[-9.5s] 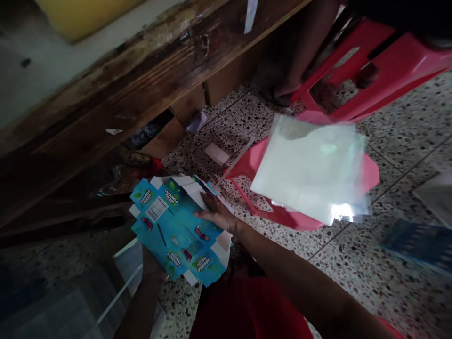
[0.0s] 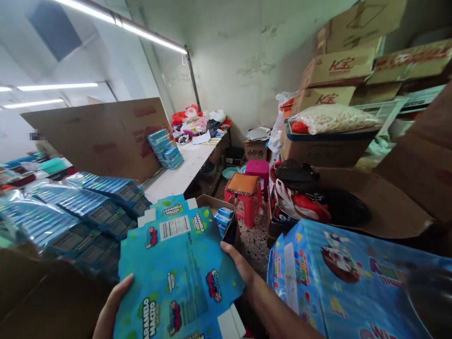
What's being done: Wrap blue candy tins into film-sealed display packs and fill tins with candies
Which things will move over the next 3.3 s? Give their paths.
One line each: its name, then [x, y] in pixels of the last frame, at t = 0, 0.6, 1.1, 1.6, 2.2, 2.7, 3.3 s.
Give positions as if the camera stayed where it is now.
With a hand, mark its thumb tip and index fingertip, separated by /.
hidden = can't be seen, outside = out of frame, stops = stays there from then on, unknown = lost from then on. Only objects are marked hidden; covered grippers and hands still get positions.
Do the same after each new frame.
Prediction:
stack of flat blue carton blanks with white backs: [178, 273] [182, 195] [186, 179] [186, 182] [192, 167] [198, 167] [195, 157]
right hand: [221, 242]/[206, 246] [208, 183]/[200, 191] [204, 169]/[199, 176] [197, 167]/[194, 175] [196, 160]/[194, 166] [200, 155]/[199, 164] [197, 150]/[196, 156]

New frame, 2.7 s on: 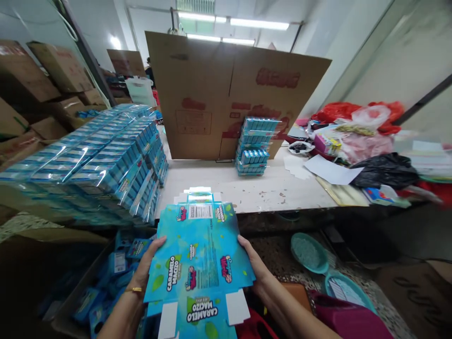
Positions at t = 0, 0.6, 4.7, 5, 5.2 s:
stack of flat blue carton blanks with white backs: [196, 259] [258, 201] [315, 146] [312, 152] [308, 153]
loose white die-cut carton blank: [297, 167] [297, 167] [297, 167] [310, 166] [322, 166]
left hand: [175, 238]/[186, 238] [237, 198]/[236, 202] [312, 149]/[304, 146] [300, 149]/[291, 151] [296, 151]/[290, 154]
right hand: [239, 236]/[224, 240] [273, 198]/[260, 204] unknown

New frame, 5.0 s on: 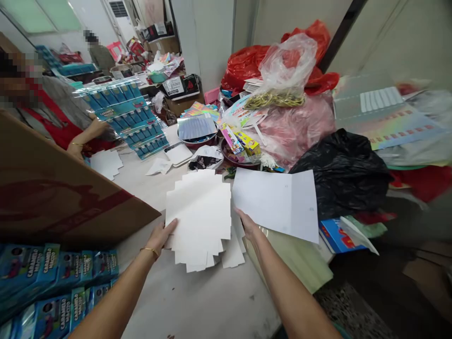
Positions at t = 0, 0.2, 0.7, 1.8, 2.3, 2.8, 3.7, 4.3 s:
loose white die-cut carton blank: [231, 232] [232, 232] [249, 226] hidden hidden hidden hidden hidden
left hand: [176, 218]/[169, 217] [172, 224]/[170, 223] [170, 227]/[170, 227] [167, 236]/[171, 231] [177, 230]/[175, 226] [180, 238]/[172, 231] outside outside

